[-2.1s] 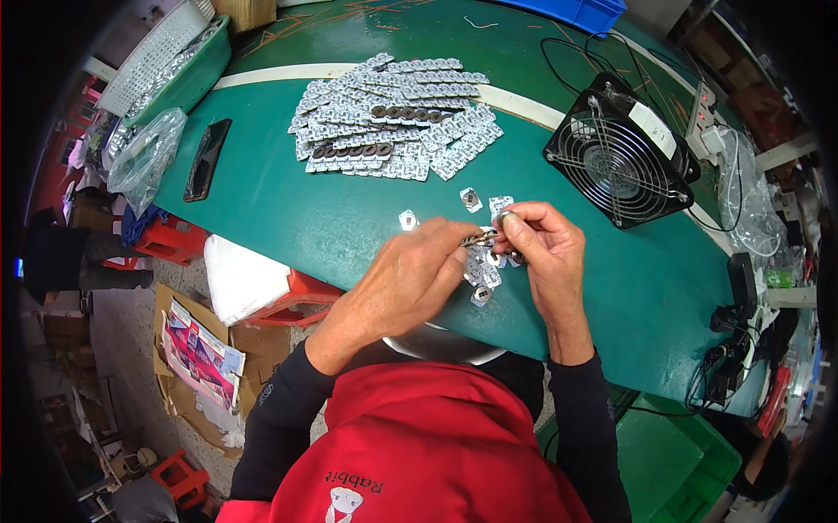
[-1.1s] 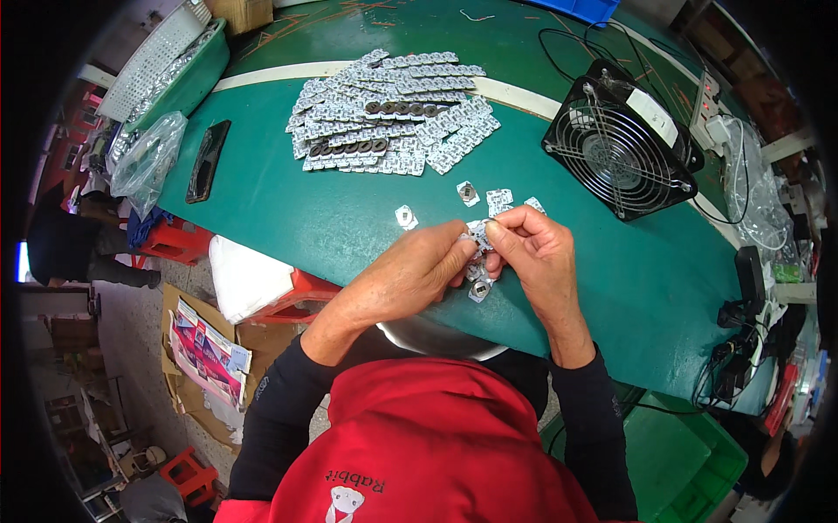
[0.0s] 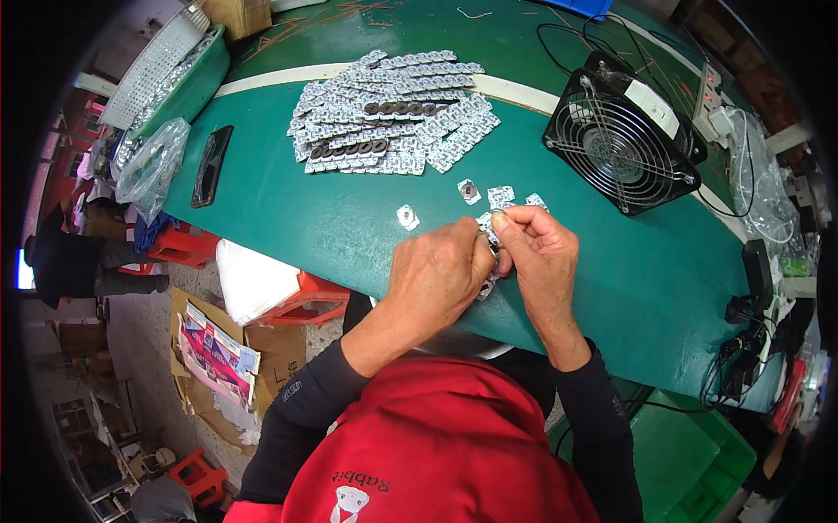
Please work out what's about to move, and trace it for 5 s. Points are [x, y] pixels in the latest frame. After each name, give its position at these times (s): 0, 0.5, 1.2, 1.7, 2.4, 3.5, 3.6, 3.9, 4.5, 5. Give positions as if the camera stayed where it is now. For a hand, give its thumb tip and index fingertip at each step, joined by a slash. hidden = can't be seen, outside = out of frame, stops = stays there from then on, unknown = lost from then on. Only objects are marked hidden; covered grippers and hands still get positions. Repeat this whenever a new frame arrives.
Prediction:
white circuit board strip: [487, 228] [478, 228] [477, 236] [474, 235] [488, 224] [478, 242] [479, 242] [481, 233] [483, 225] [488, 223]
left hand: [479, 240]/[464, 249] [469, 229]/[480, 218] [476, 248]/[463, 267] [455, 222]/[441, 231] [475, 246]/[465, 247] [482, 246]/[480, 255] [484, 246]/[482, 258] [479, 245]/[476, 263] [474, 235]/[459, 246] [479, 240]/[464, 249]
right hand: [499, 219]/[496, 222] [506, 214]/[507, 209] [492, 223]/[481, 235] [486, 228]/[484, 235] [498, 216]/[494, 224] [491, 231]/[487, 232] [491, 231]/[486, 233] [495, 217]/[488, 223] [493, 218]/[490, 223] [500, 212]/[498, 214]

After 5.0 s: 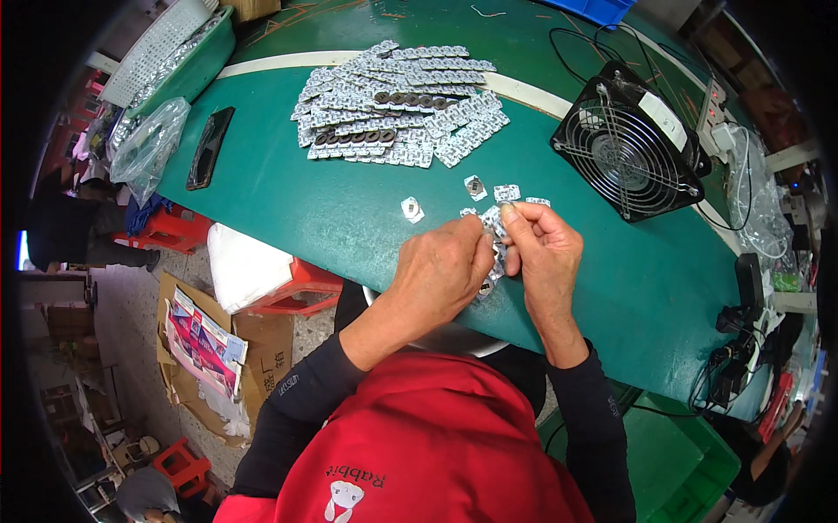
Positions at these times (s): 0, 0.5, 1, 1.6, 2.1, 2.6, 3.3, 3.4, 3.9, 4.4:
white circuit board strip: [494, 221] [487, 227] [493, 228] [493, 227] [494, 223] [497, 219] [515, 203] [515, 202] [520, 203] [484, 215]
left hand: [484, 237]/[467, 245] [478, 230]/[473, 249] [490, 233]/[487, 242] [495, 229]/[501, 234] [492, 234]/[477, 247] [485, 235]/[473, 238] [510, 224]/[501, 230] [510, 221]/[500, 225] [515, 210]/[507, 194] [485, 227]/[489, 231]
right hand: [506, 210]/[504, 212] [514, 213]/[513, 210] [517, 210]/[516, 210] [510, 219]/[501, 226] [513, 210]/[499, 220] [506, 213]/[500, 216] [537, 204]/[530, 211] [538, 201]/[530, 206] [533, 200]/[522, 206] [502, 207]/[489, 214]

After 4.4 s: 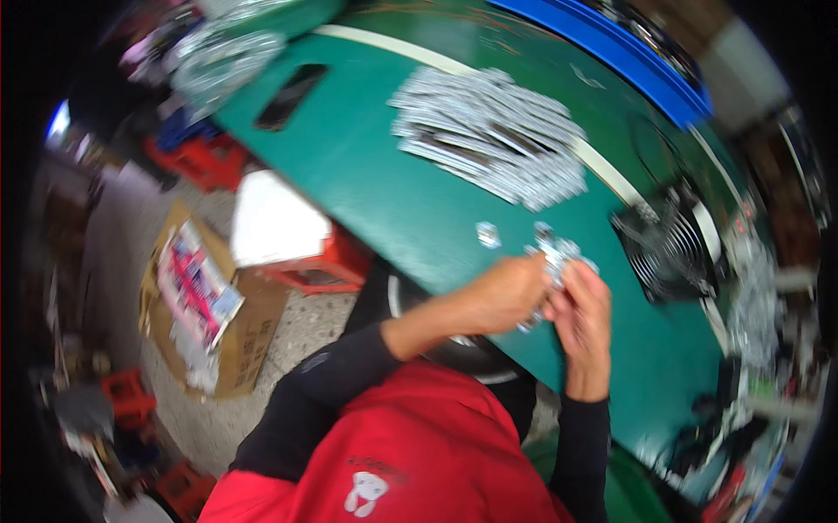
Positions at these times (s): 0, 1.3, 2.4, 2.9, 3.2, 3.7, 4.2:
white circuit board strip: [555, 268] [547, 272] [563, 278] stops
left hand: [556, 279]/[555, 283] [554, 275]/[552, 278] [558, 286]/[571, 269] [550, 287]/[545, 288] [549, 287]/[545, 287] [556, 284]/[545, 297] [555, 287]/[546, 303]
right hand: [571, 267]/[557, 268] [590, 272]/[587, 268] [579, 276]/[566, 281] [572, 275]/[564, 277] [573, 276]/[564, 278] [576, 278]/[566, 279] [580, 278]/[568, 277]

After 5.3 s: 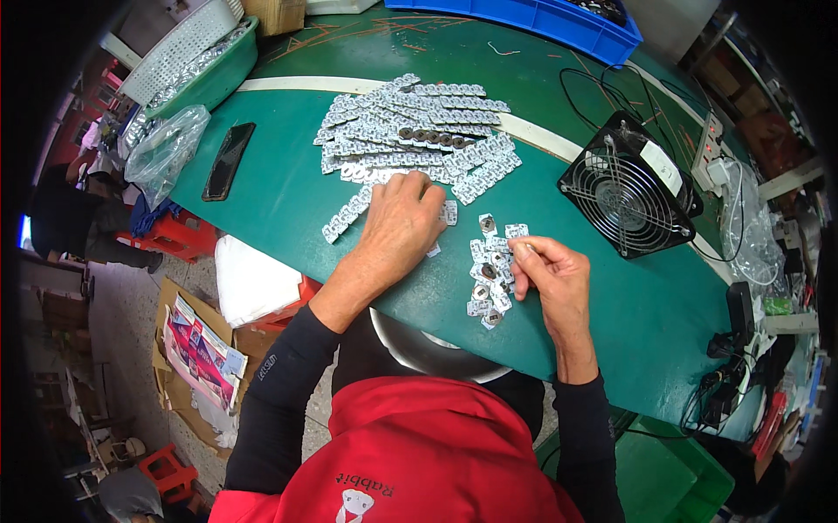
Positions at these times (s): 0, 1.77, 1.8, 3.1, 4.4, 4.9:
bunch of white circuit board strips: [435, 209] [508, 254] [507, 254] [513, 250] [512, 253] [502, 247]
left hand: [437, 218]/[437, 198] [494, 264]/[479, 269] [493, 262]/[478, 267] [499, 269]/[488, 267] [491, 270]/[492, 252] [492, 265]/[488, 257]

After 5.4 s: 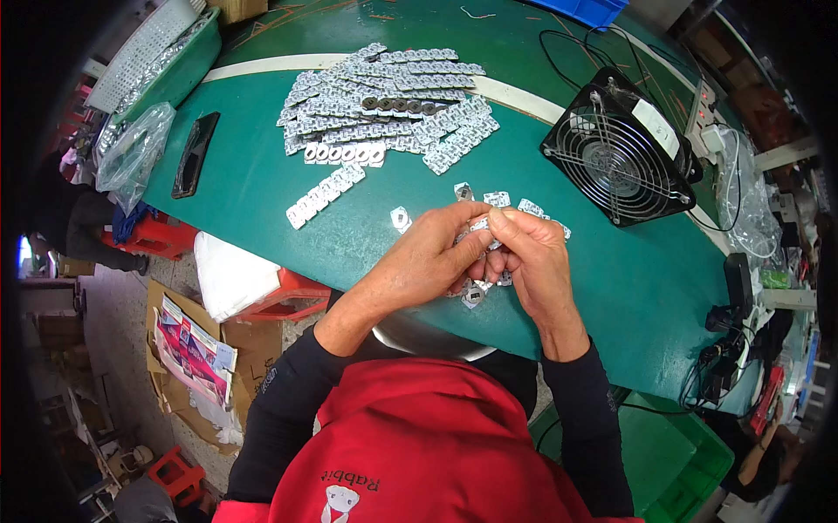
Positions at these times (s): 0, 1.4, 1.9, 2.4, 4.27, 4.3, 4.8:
left hand: [494, 231]/[499, 225] [474, 240]/[468, 240] [480, 234]/[493, 221] [486, 234]/[490, 247] [475, 244]/[479, 253] [476, 245]/[477, 255] [478, 239]/[467, 242]
right hand: [496, 213]/[478, 232] [496, 210]/[490, 207] [496, 211]/[484, 211] [495, 209]/[482, 228] [488, 216]/[479, 234] [491, 213]/[481, 232] [496, 210]/[484, 220]

